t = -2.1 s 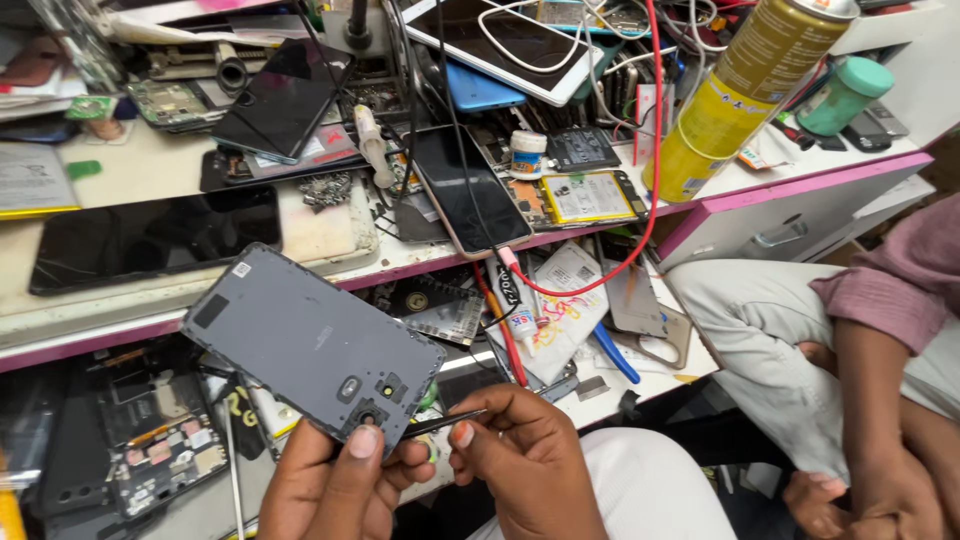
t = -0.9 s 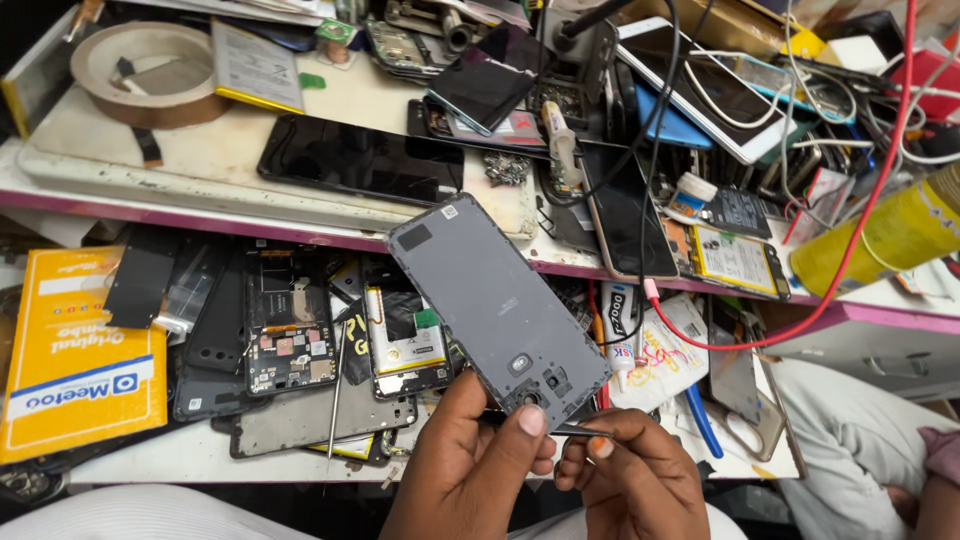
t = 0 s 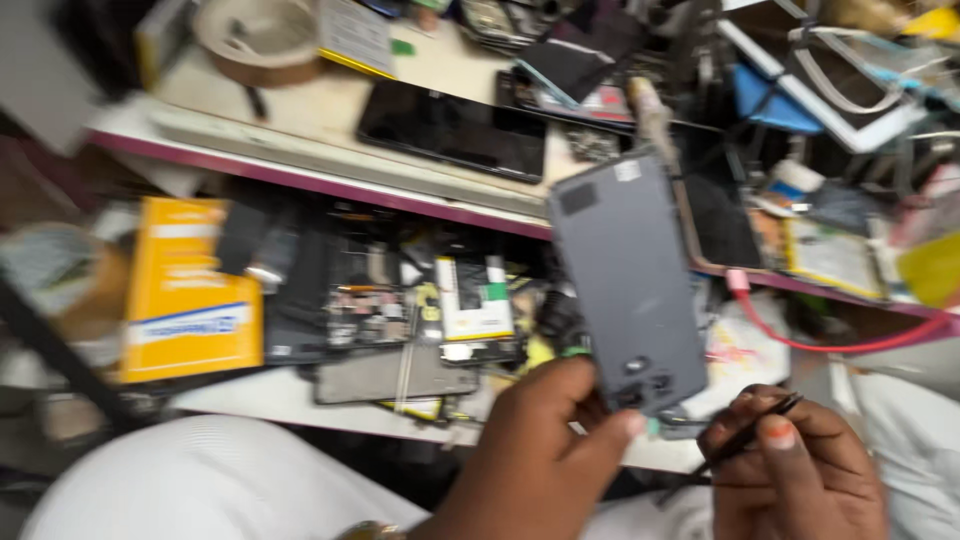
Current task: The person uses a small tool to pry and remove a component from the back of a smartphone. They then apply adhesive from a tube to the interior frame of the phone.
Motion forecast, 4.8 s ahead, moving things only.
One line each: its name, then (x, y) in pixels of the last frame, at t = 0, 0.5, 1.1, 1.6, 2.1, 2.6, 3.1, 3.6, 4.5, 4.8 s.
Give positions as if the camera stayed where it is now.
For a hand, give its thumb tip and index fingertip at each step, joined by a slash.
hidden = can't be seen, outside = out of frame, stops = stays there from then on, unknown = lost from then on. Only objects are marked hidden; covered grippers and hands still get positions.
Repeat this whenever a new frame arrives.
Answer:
gray smartphone back housing: (627, 282) (636, 359) outside outside outside outside outside outside (524, 529) (528, 504)
black tweezers: (732, 445) (709, 501) (694, 514) (679, 526) (650, 516) (635, 513) (629, 516) (636, 532) (607, 500) (636, 498)
left hand: (628, 421)/(621, 404) (609, 421)/(602, 354) outside (582, 521)/(596, 479) (585, 532)/(604, 503) (570, 516)/(587, 490) (563, 520)/(576, 497) (556, 520)/(564, 465) (562, 511)/(569, 454) (570, 469)/(572, 442)
right hand: (775, 426)/(768, 418) (755, 466)/(744, 451) outside (642, 517)/(653, 496) (624, 524)/(641, 504) (613, 524)/(625, 498) (606, 514)/(615, 499) (607, 517)/(617, 502) (622, 518)/(612, 492) (651, 506)/(642, 492)

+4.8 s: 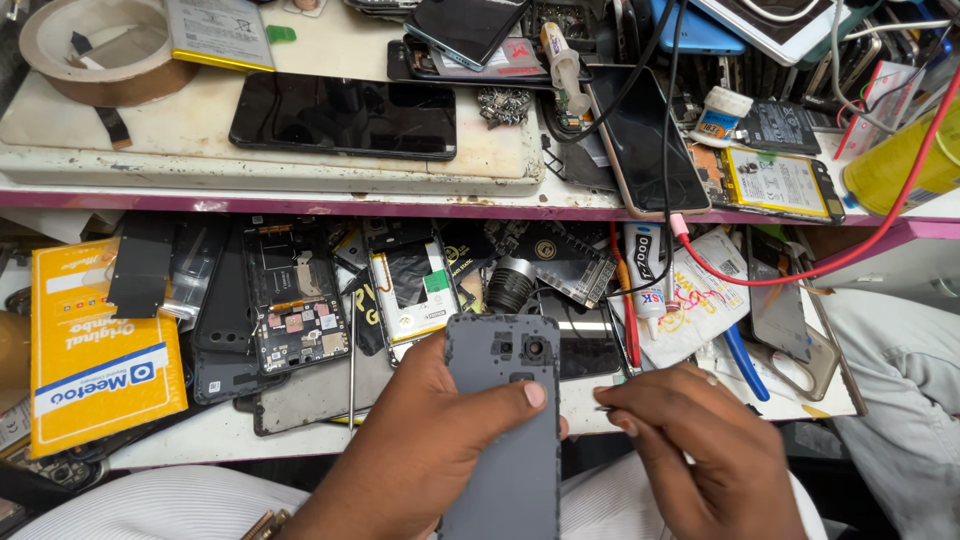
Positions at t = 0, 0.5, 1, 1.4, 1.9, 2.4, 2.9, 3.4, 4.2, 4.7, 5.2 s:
gray smartphone back housing: (501, 435) (525, 431) (516, 432) (500, 422) (495, 415) (488, 411) (493, 413) (496, 407) (493, 394) stops
black tweezers: (612, 411) (615, 399) (600, 382) (583, 375) (577, 379) (567, 377) (570, 367) (577, 365) (567, 360) stops
left hand: (536, 392)/(539, 368) (556, 396)/(553, 349) (551, 396)/(536, 354) (558, 376)/(544, 359) (555, 369)/(546, 328) (552, 368)/(547, 348) (558, 374)/(534, 316) (560, 365)/(540, 304) (549, 355)/(531, 312) (549, 362)/(532, 321) (551, 359)/(528, 306)
right hand: (628, 417)/(617, 404) (615, 408)/(624, 386) (608, 397)/(610, 380) (598, 394)/(596, 371) (578, 394)/(580, 371) (576, 389)/(571, 367) (582, 387)/(581, 365) (589, 375)/(590, 352) (579, 374)/(576, 354) (584, 391)/(562, 363) (573, 379)/(576, 357)

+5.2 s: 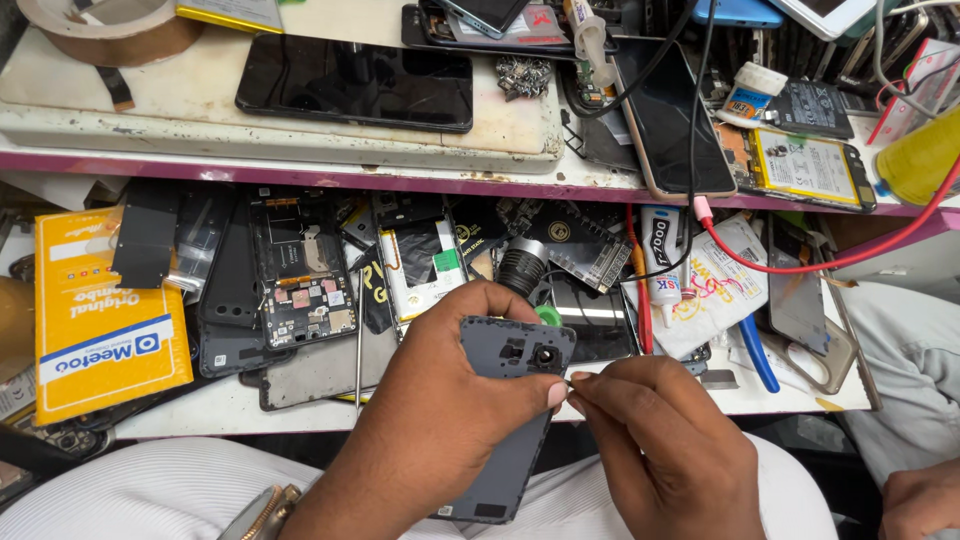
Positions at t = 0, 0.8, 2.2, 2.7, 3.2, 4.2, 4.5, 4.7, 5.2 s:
gray smartphone back housing: (495, 422) (505, 432) (452, 406) (462, 395) (475, 380) (490, 439) (487, 437) stops
black tweezers: (576, 387) (576, 401) hidden hidden hidden (573, 400) (571, 399) (592, 407) (564, 403)
left hand: (562, 387)/(539, 327) (552, 388)/(525, 319) (518, 394)/(486, 346) unknown
right hand: (584, 403)/(589, 382) (594, 415)/(585, 385) (576, 435)/(553, 397) (553, 444)/(549, 414) (552, 470)/(556, 440) (588, 418)/(580, 391) (590, 415)/(579, 392) (574, 428)/(575, 391) (579, 418)/(573, 397)

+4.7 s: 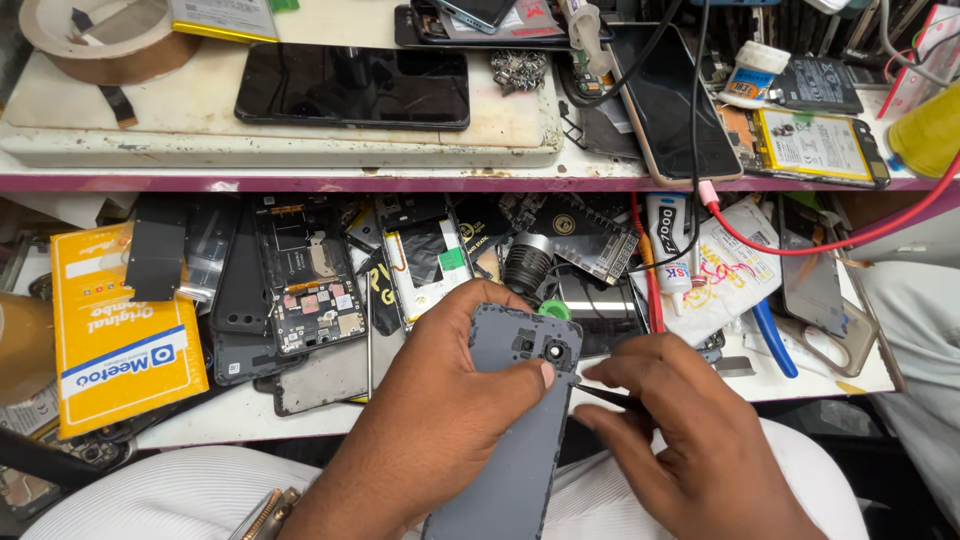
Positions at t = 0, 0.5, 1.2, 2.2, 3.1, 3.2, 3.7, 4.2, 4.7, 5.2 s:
gray smartphone back housing: (504, 429) (501, 428) (497, 434) (488, 445) (504, 425) (503, 426) (494, 422) stops
black tweezers: (612, 397) (584, 395) (576, 388) (574, 398) (590, 380) (586, 377) (574, 384) (593, 396) (576, 401) (575, 397)
left hand: (542, 372)/(536, 322) (537, 367)/(528, 321) (560, 373)/(533, 320) (553, 389)/(524, 319) (540, 370)/(536, 326) (538, 373)/(536, 328) (554, 378)/(519, 314) stops
right hand: (595, 419)/(594, 381) (600, 409)/(592, 388) (590, 408)/(586, 380) (589, 416)/(585, 395) (610, 399)/(597, 370) (610, 396)/(598, 366) (581, 402)/(575, 378) (581, 413)/(579, 389) (579, 416)/(580, 398) (585, 415)/(587, 401)

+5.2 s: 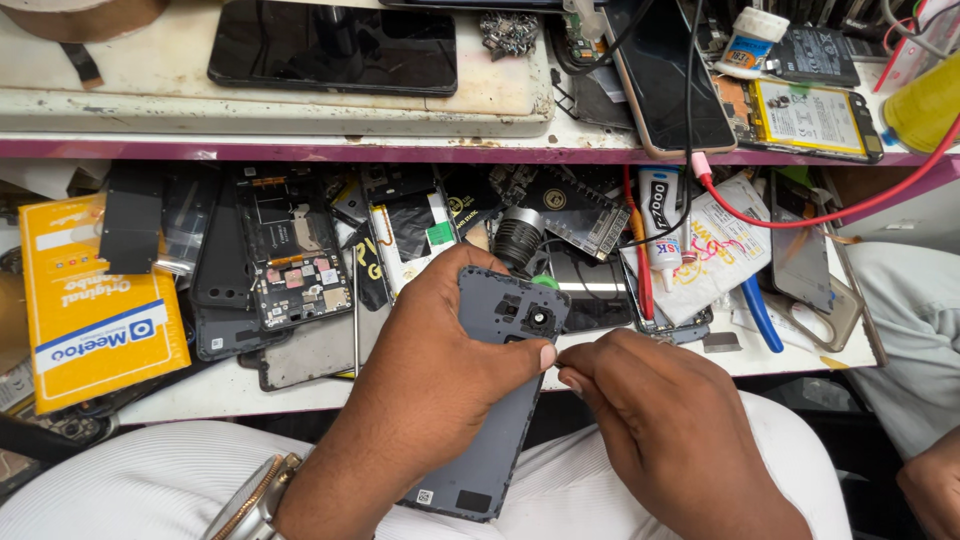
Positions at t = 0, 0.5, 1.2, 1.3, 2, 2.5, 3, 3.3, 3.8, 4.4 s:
black tweezers: (566, 368) (568, 365) (566, 364) (566, 364) (566, 368) (550, 387) (558, 361) (567, 363) (564, 370) (561, 374)
left hand: (549, 349)/(513, 289) (541, 338)/(518, 288) (535, 334)/(517, 281) (536, 333)/(518, 284) (534, 337)/(518, 287) (528, 329)/(510, 285) (534, 331)/(510, 288) (550, 351)/(508, 270) (551, 350)/(510, 275) (548, 352)/(513, 282)

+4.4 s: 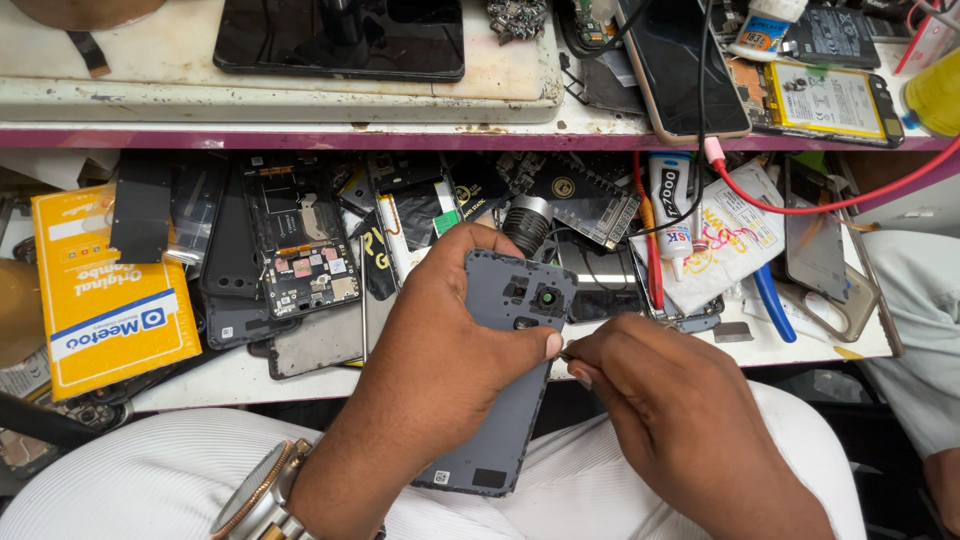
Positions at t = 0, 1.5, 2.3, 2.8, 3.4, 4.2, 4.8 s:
gray smartphone back housing: (492, 375) (499, 366) (510, 379) (532, 369) (519, 361) stops
black tweezers: (571, 360) (580, 353) (587, 351) (609, 335) (600, 336) (578, 344) (580, 351)
left hand: (559, 338)/(523, 268) (549, 314)/(528, 256) (552, 321)/(549, 286) (546, 356)/(561, 312) (544, 309)/(570, 312) (565, 342)/(554, 312) (561, 342)/(555, 307)
right hand: (580, 377)/(586, 366) (595, 372)/(591, 355) (588, 365)/(597, 346) (609, 345)/(620, 329) (605, 354)/(602, 319) (601, 363)/(593, 339) (599, 368)/(589, 346)

